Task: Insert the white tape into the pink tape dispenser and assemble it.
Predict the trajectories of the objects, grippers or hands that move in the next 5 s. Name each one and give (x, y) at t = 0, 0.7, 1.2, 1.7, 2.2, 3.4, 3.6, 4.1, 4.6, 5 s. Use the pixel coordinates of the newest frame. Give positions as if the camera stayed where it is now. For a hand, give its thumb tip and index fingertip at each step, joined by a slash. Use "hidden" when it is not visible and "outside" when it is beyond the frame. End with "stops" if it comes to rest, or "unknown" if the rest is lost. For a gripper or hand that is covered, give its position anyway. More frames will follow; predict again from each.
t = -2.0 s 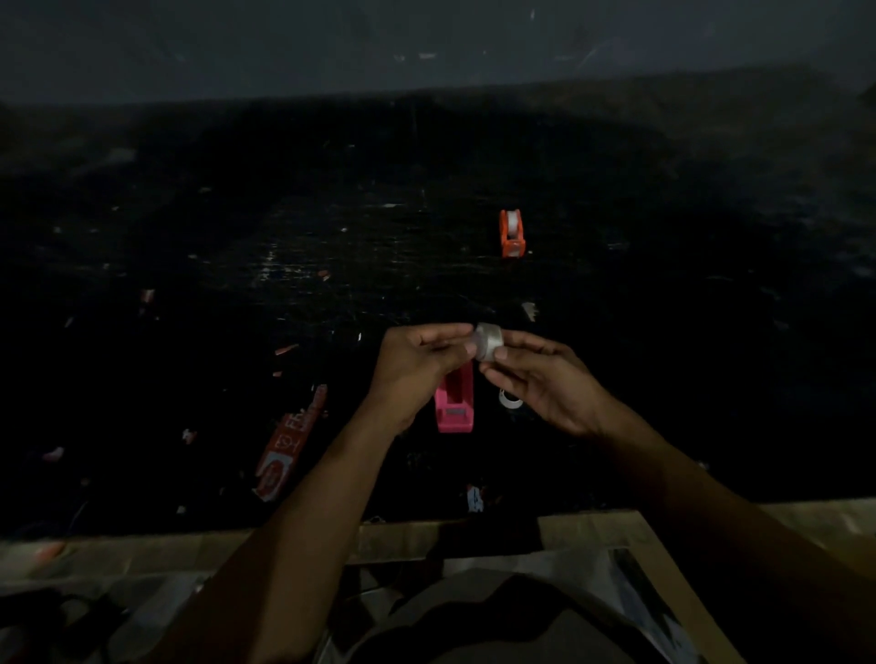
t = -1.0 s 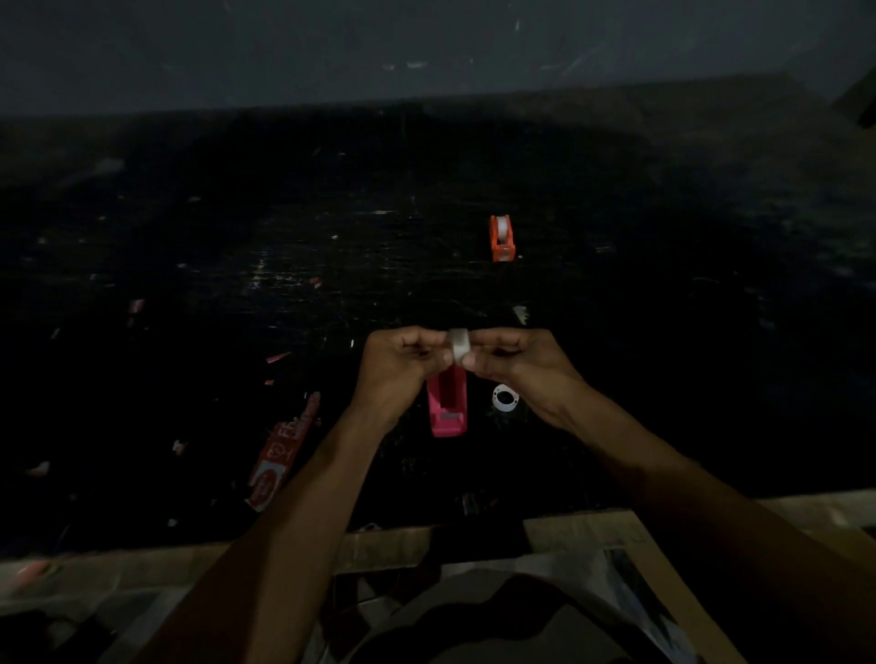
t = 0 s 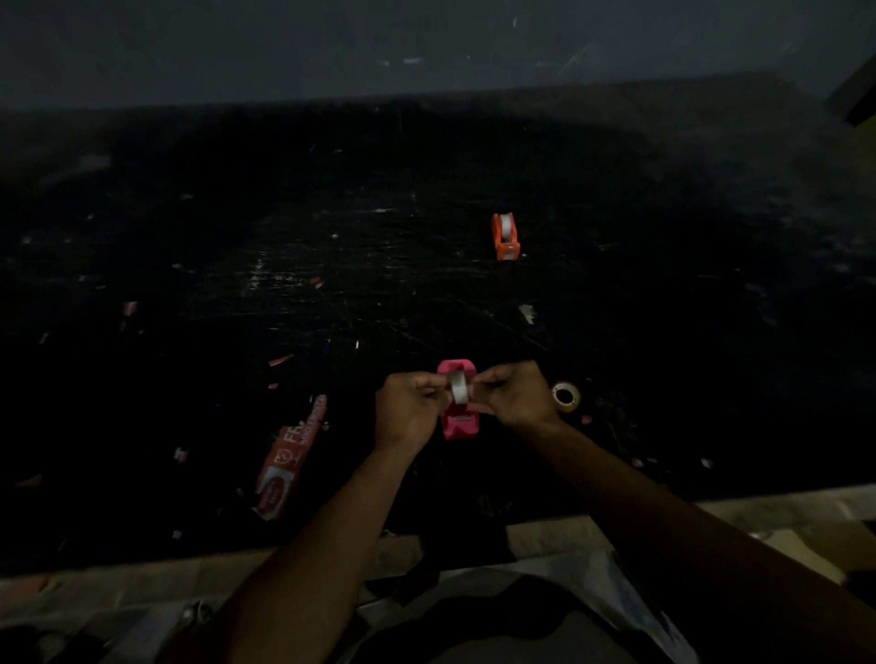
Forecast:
white tape roll: (458, 387) (458, 388) (458, 387) (458, 383) (459, 381) (458, 383) (456, 383) (456, 365) (446, 275) (444, 248)
pink tape dispenser: (458, 401) (458, 395) (458, 395) (458, 395) (457, 394) (458, 396) (458, 394) (461, 376) (445, 280) (444, 250)
left hand: (450, 401)/(454, 382) (449, 396)/(443, 380) (450, 396)/(445, 374) (450, 388)/(444, 382) (447, 389)/(446, 360) (444, 403)/(443, 397) (444, 400)/(435, 390) (447, 393)/(439, 378) (432, 297)/(430, 288) (433, 266)/(430, 261)
right hand: (471, 395)/(465, 390) (467, 389)/(474, 377) (463, 389)/(467, 380) (462, 382)/(465, 373) (462, 385)/(464, 378) (467, 400)/(477, 376) (473, 400)/(468, 368) (466, 380)/(467, 365) (458, 287)/(457, 279) (448, 257)/(450, 255)

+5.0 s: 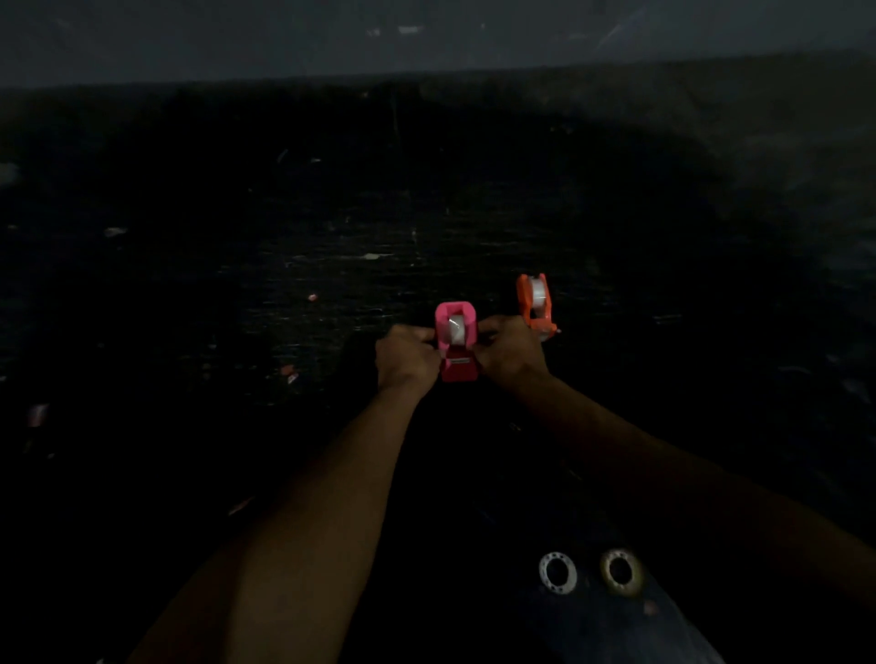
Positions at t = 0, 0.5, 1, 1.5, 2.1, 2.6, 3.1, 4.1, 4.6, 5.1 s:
white tape roll: (456, 329) (457, 306) stops
pink tape dispenser: (457, 341) (458, 316) (455, 318) (453, 319) (455, 318) stops
left hand: (442, 354)/(437, 339) (442, 328)/(437, 315) (441, 327)/(439, 317) (430, 333)/(433, 315) (436, 334)/(433, 315) (429, 334)/(435, 325) (436, 332)/(438, 318) (444, 330)/(438, 320) stops
right hand: (462, 348)/(465, 339) (469, 322)/(465, 313) (472, 315)/(459, 302) (452, 316)/(452, 307) (455, 297)/(454, 301) (453, 296)/(455, 298) (469, 348)/(458, 334) (465, 347)/(470, 326) (452, 349)/(466, 315) (457, 343)/(471, 318)

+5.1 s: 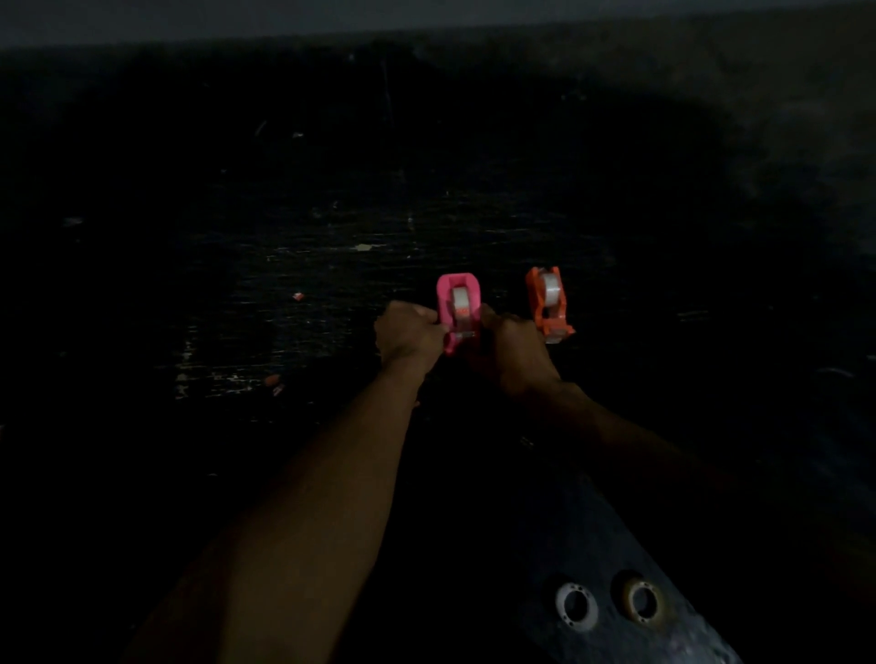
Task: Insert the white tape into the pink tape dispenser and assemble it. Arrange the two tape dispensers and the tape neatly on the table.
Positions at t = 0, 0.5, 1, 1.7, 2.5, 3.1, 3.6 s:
small white-core tape ring: (576, 606) (576, 606) (576, 606) (581, 605) (368, 469) (322, 327) (340, 322)
yellowish tape roll: (643, 600) (643, 600) (643, 600) (641, 596) (481, 440) (378, 322) (388, 323)
left hand: (447, 328)/(443, 320) (446, 383)/(439, 370) (602, 606)/(565, 557) (599, 643)/(572, 573) (382, 506)/(347, 463) (318, 348)/(308, 313) (333, 335)/(325, 304)
right hand: (461, 349)/(476, 320) (521, 384)/(536, 350) (667, 594)/(668, 536) (658, 634)/(649, 587) (478, 490)/(490, 415) (365, 339)/(380, 298) (375, 340)/(388, 309)

